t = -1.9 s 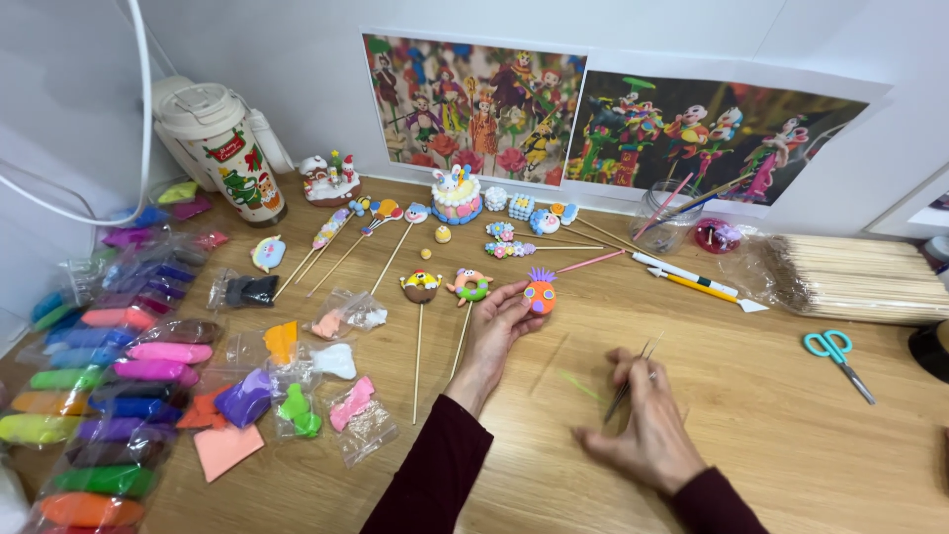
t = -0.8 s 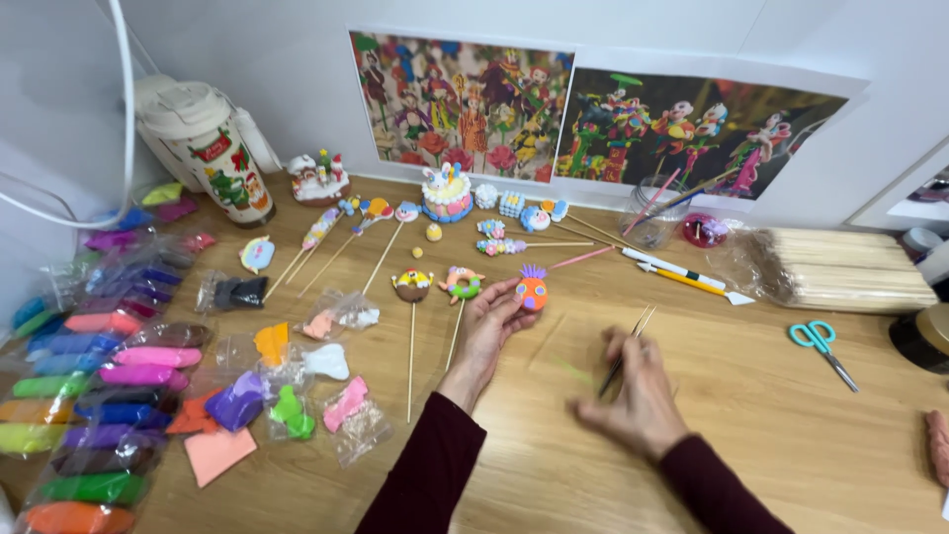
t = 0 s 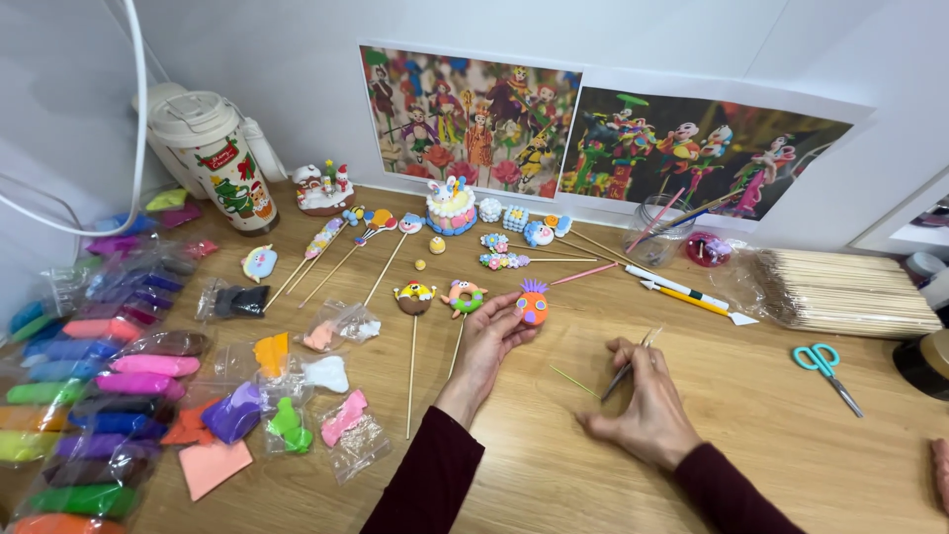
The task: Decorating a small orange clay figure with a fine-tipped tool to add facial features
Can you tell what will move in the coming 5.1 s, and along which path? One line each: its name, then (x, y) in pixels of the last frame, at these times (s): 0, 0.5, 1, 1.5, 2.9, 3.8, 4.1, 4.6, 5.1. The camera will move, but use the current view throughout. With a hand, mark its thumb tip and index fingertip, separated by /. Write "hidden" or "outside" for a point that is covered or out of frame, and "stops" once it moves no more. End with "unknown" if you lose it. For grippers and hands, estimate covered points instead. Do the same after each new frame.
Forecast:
orange clay pineapple figure with purple top: (532, 306) (532, 306) (531, 304) (533, 305) (534, 304) (541, 316) (544, 317) (548, 311) (551, 313)
metal tweezers: (627, 368) (615, 390) (624, 385) (725, 365) (606, 397) (637, 357) (631, 367) (635, 367) (626, 357)
clear acrylic plate: (587, 380) (573, 408) (587, 394) (704, 398) stops
thin yellow-green clay strand: (575, 383) (570, 396) (567, 390) (571, 391) (561, 386) (579, 330) (570, 341) (563, 345) (559, 345)
left hand: (523, 311)/(522, 295) (523, 312)/(522, 296) (522, 310)/(522, 294) (524, 310)/(523, 294) (523, 310)/(524, 296) (529, 312)/(532, 301) (532, 317)/(537, 303) (535, 315)/(538, 299) (546, 323)/(543, 301)
right hand: (584, 422)/(617, 374) (569, 456)/(602, 404) (580, 435)/(615, 385) (691, 384)/(724, 359) (582, 392)/(587, 393) (612, 350)/(610, 337) (606, 357)/(607, 344) (614, 355)/(606, 348) (607, 345)/(597, 338)

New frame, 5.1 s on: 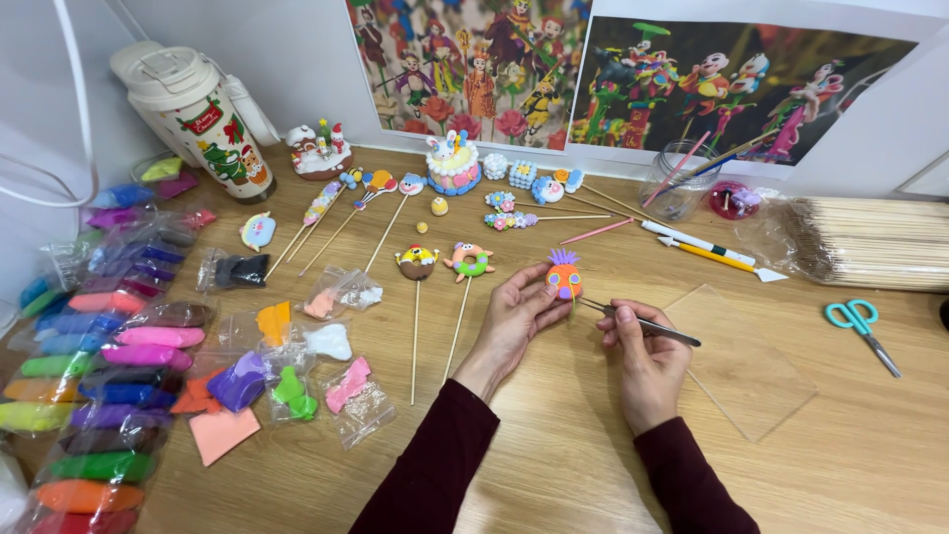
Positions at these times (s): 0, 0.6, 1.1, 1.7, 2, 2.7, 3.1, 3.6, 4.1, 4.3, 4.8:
metal tweezers: (642, 322) (634, 314) (631, 316) (632, 316) (632, 315) (637, 318) (646, 325) (663, 292) (631, 289) stops
thin yellow-green clay strand: (571, 310) (568, 304) (565, 300) (566, 297) (565, 296) (568, 301) (571, 301) (569, 299) (555, 291) stops
left hand: (558, 287)/(555, 265) (568, 303)/(553, 268) (571, 307)/(551, 271) (572, 306)/(553, 272) (576, 308)/(554, 271) (572, 302)/(555, 272) (568, 303)/(558, 270) (565, 300)/(559, 268) (546, 285)/(545, 266) stops
right hand: (622, 310)/(612, 302) (617, 299)/(607, 296) (614, 301)/(604, 299) (615, 300)/(605, 297) (616, 301)/(606, 298) (622, 302)/(613, 299) (631, 312)/(614, 294) (663, 279)/(637, 271) (613, 283)/(608, 276) stops

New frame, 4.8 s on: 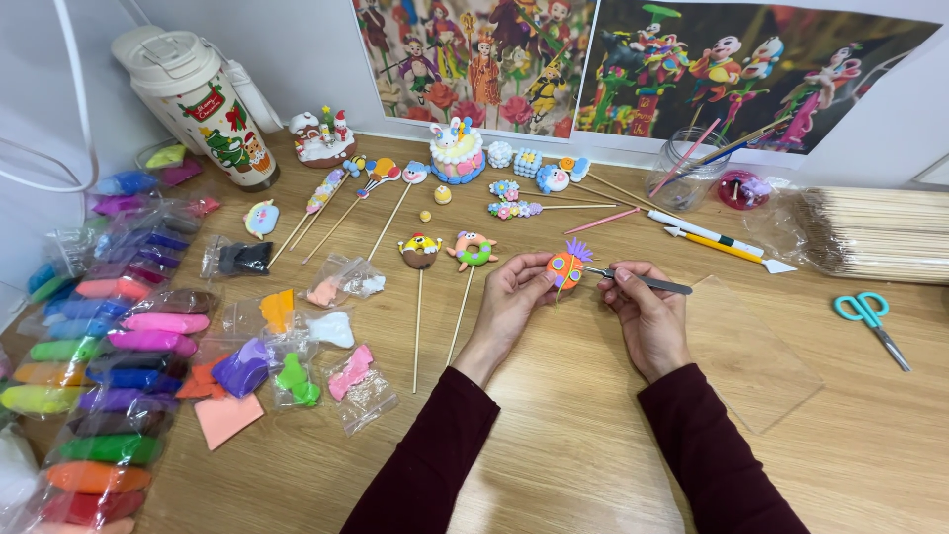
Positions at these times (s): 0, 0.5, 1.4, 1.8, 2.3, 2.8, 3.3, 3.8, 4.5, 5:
orange clay pineapple figure with purple top: (565, 268) (568, 268) (569, 272) (574, 277) (570, 270) (570, 271) (570, 270) (572, 272) (587, 284) (591, 296)
metal tweezers: (639, 279) (640, 280) (638, 281) (635, 280) (634, 297) (610, 292) (611, 292) (613, 293) (635, 278) (655, 275)
thin yellow-green clay strand: (564, 279) (566, 278) (565, 282) (565, 287) (566, 280) (563, 275) (563, 274) (564, 272) (580, 285) (583, 286)
left hand: (554, 274)/(553, 256) (554, 273)/(555, 256) (557, 274)/(559, 257) (560, 277)/(561, 260) (558, 272)/(557, 257) (558, 270)/(561, 256) (559, 269)/(562, 255) (558, 268)/(565, 255) (584, 301)/(575, 262) (582, 296)/(579, 266)
right hand: (619, 271)/(614, 266) (618, 271)/(613, 266) (617, 275)/(611, 268) (609, 275)/(604, 269) (621, 280)/(599, 268) (588, 289)/(584, 280) (585, 292)/(584, 280) (587, 292)/(586, 282) (596, 285)/(628, 261) (601, 282)/(634, 259)

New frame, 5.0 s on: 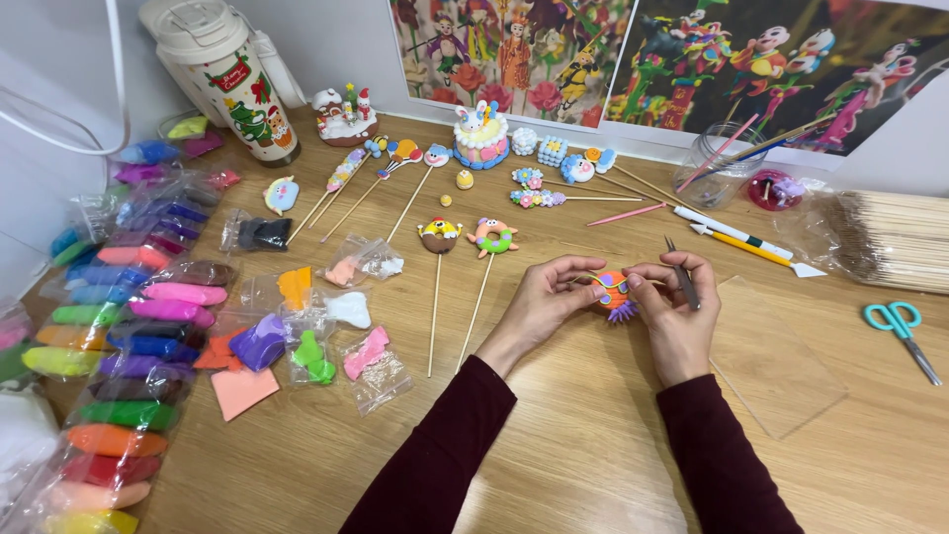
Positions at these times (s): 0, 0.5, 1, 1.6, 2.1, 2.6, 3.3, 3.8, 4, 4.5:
metal tweezers: (682, 274) (676, 271) (671, 271) (677, 272) (669, 272) (666, 271) stops
left hand: (605, 292)/(603, 261) (606, 296)/(609, 273) stops
right hand: (626, 278)/(662, 258) (621, 277)/(657, 253) (614, 280)/(650, 253) (627, 281)/(659, 250) (613, 287)/(648, 250) (611, 286)/(645, 247) (607, 297)/(644, 248) (609, 298)/(644, 247) (606, 302)/(644, 245) (615, 293)/(645, 246)

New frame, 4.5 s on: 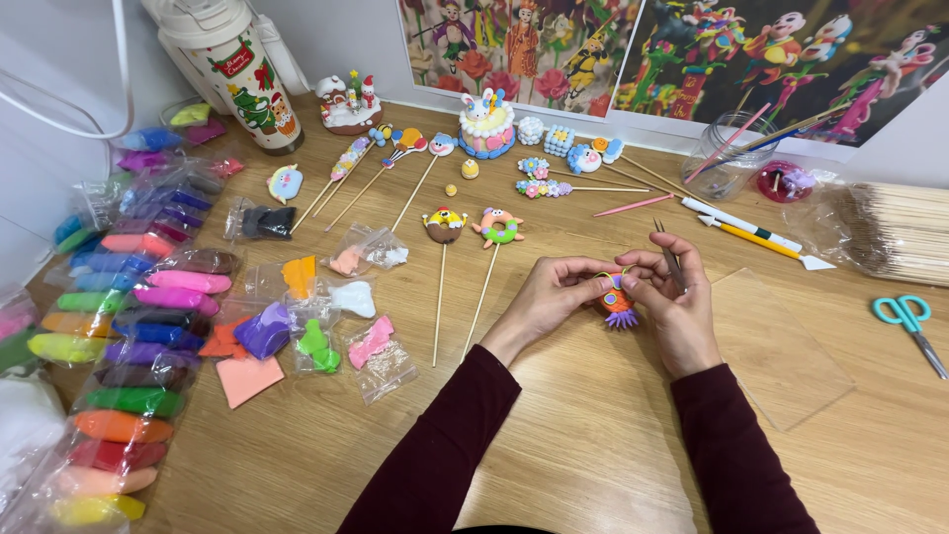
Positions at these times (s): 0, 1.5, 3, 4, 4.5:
orange clay pineapple figure with purple top: (617, 298) (615, 260) (585, 246) stops
metal tweezers: (670, 257) (682, 262) (654, 273) stops
thin yellow-green clay strand: (609, 277) (612, 273) (584, 268) (587, 271) (592, 273)
left hand: (617, 282)/(623, 266) (604, 270)/(601, 244) (582, 256)/(572, 231) stops
right hand: (621, 283)/(652, 235) (621, 277)/(664, 244) (650, 262)/(647, 268) stops

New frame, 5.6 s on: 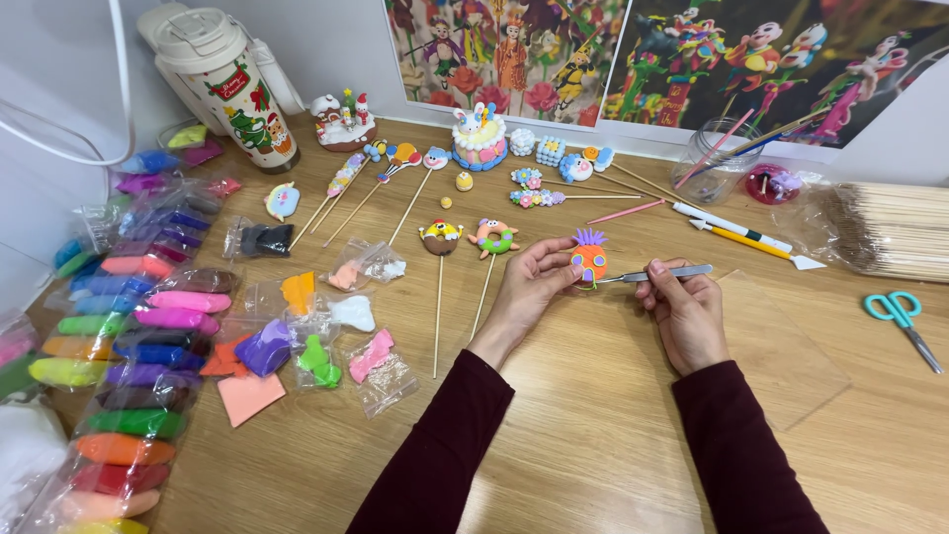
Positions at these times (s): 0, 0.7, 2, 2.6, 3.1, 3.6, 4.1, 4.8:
metal tweezers: (655, 274) (660, 294) (659, 319) hidden hidden hidden hidden hidden
pink sculpting tool: (626, 212) (626, 212) (719, 260) (655, 274) (653, 277) (654, 276) (654, 276) (649, 281)
right hand: (653, 262)/(647, 270) (656, 273)/(662, 289) (661, 246)/(669, 257) (602, 270)/(604, 271) (604, 273)/(605, 275) (605, 270)/(606, 271) (604, 271)/(606, 273) (598, 276)/(601, 278)

